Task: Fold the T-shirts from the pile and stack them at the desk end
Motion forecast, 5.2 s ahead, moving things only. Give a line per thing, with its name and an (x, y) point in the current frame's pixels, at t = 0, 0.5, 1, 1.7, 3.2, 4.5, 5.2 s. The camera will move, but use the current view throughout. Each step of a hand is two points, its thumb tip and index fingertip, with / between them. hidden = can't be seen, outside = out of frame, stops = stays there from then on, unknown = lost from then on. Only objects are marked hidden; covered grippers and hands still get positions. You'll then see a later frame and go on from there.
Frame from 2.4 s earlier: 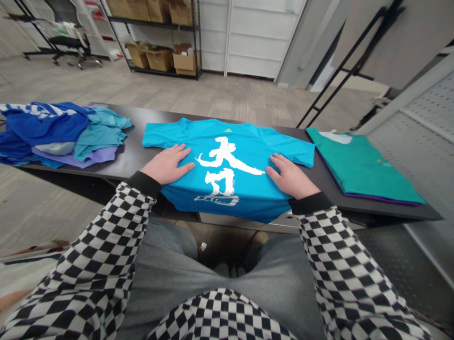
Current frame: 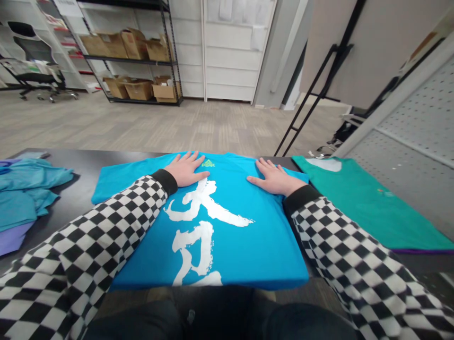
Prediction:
bright blue T-shirt with white calligraphy: (209, 217) (209, 217) (209, 217) (204, 218) (202, 223) (196, 224) (190, 221)
left hand: (210, 172)/(205, 156) (208, 172)/(205, 157) (205, 172)/(203, 156) (238, 162)/(233, 153) (241, 152)/(242, 156) (179, 172)/(171, 180) (183, 178)/(176, 181)
right hand: (247, 178)/(252, 162) (255, 175)/(256, 163) (292, 159)/(290, 157) (296, 172)/(299, 173) (248, 162)/(235, 150) (224, 157)/(223, 157) (223, 175)/(217, 169)

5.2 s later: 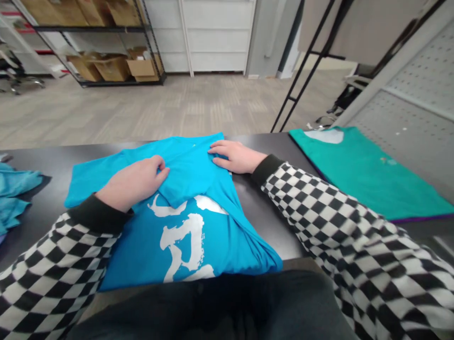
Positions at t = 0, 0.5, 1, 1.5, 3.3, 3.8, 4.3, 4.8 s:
bright blue T-shirt with white calligraphy: (186, 210) (175, 209) (184, 215) (183, 217) (178, 208) (175, 211) (175, 210) (179, 206)
left hand: (169, 168)/(162, 171) (249, 269)/(253, 262) (272, 273)/(270, 276) (250, 295)/(214, 261) (223, 295)/(216, 279) (225, 295)/(220, 301) (237, 289)/(243, 288) (181, 258)/(185, 257)

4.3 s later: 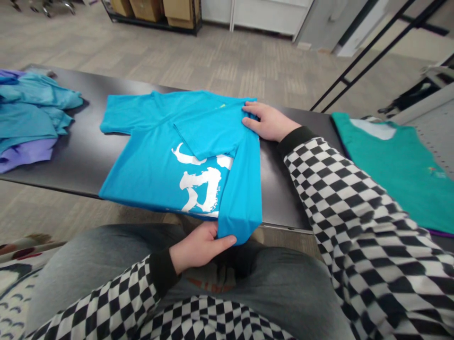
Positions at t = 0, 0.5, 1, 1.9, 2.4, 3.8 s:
bright blue T-shirt with white calligraphy: (195, 162) (197, 162) (201, 166) (205, 168) stops
left hand: (237, 238)/(239, 241) (203, 193)/(202, 196) (189, 120)/(180, 124) (187, 114)/(186, 115) (183, 112)/(183, 114) (197, 150)/(195, 150)

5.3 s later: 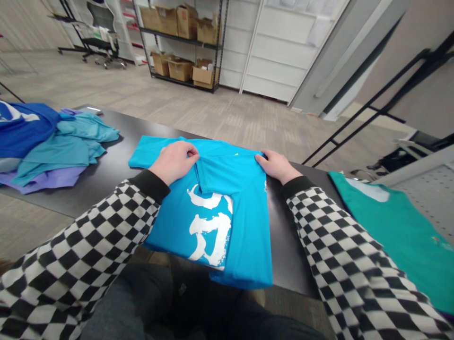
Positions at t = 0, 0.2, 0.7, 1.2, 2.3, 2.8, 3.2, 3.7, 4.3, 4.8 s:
bright blue T-shirt with white calligraphy: (215, 205) (215, 205) (215, 206) (215, 206) (214, 205) (214, 205) (214, 205) (214, 205) (198, 203) (201, 202)
left hand: (198, 156)/(197, 159) (201, 158)/(201, 159) (221, 187)/(220, 188) (224, 188)/(231, 173) (222, 185)/(219, 161) (222, 186)/(218, 161) (223, 186)/(218, 161) (222, 185)/(218, 161) (146, 145)/(132, 150) (165, 133)/(155, 126)
right hand: (256, 155)/(259, 157) (256, 155)/(258, 156) (256, 155)/(258, 157) (256, 155)/(258, 157) (227, 172)/(230, 156) (248, 160)/(255, 150) (258, 159)/(259, 150) (267, 155)/(269, 153) (275, 154)/(271, 155) (277, 157)/(272, 154)

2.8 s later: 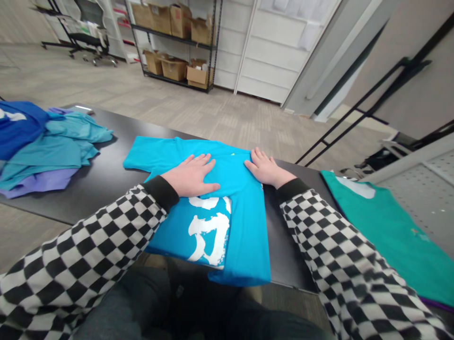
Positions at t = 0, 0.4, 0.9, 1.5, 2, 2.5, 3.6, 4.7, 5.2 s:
bright blue T-shirt with white calligraphy: (212, 205) (212, 205) (212, 205) (195, 204) (198, 202) (219, 209) (211, 210) stops
left hand: (219, 186)/(214, 161) (220, 186)/(215, 161) (219, 185)/(214, 161) (141, 146)/(126, 150) (161, 133)/(150, 126) (235, 156)/(238, 132) (208, 147)/(211, 149) (213, 144)/(212, 145) (215, 142)/(208, 144)
right hand: (244, 160)/(250, 150) (254, 158)/(255, 150) (262, 155)/(264, 153) (270, 154)/(266, 154) (272, 156)/(267, 153) (271, 157)/(267, 154) (251, 182)/(257, 191) stops

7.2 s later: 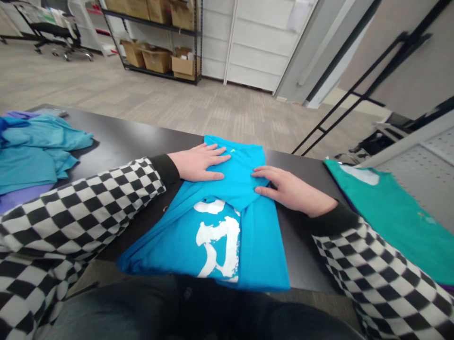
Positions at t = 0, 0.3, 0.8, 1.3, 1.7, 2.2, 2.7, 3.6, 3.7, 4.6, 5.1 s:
bright blue T-shirt with white calligraphy: (223, 212) (241, 212) (244, 205) (239, 215) (243, 219) (242, 220) (242, 219) (244, 221) (245, 221) (241, 224) (243, 227)
left hand: (224, 177)/(232, 155) (228, 174)/(237, 167) (228, 176)/(236, 168) (228, 177)/(236, 168) (228, 178)/(237, 168) (228, 178)/(236, 167) (228, 177)/(236, 167) (229, 177)/(236, 167) (229, 179)/(236, 166) (247, 191)/(245, 193) (256, 188)/(251, 188)
right hand: (256, 190)/(250, 176) (269, 184)/(262, 171) (208, 294)/(197, 278) (162, 251)/(172, 259) (187, 285)/(207, 253) (197, 310)/(202, 314) (191, 291)/(201, 289) (214, 288)/(215, 298) (217, 283)/(216, 292) (199, 297)/(209, 294) (197, 300)/(206, 298)

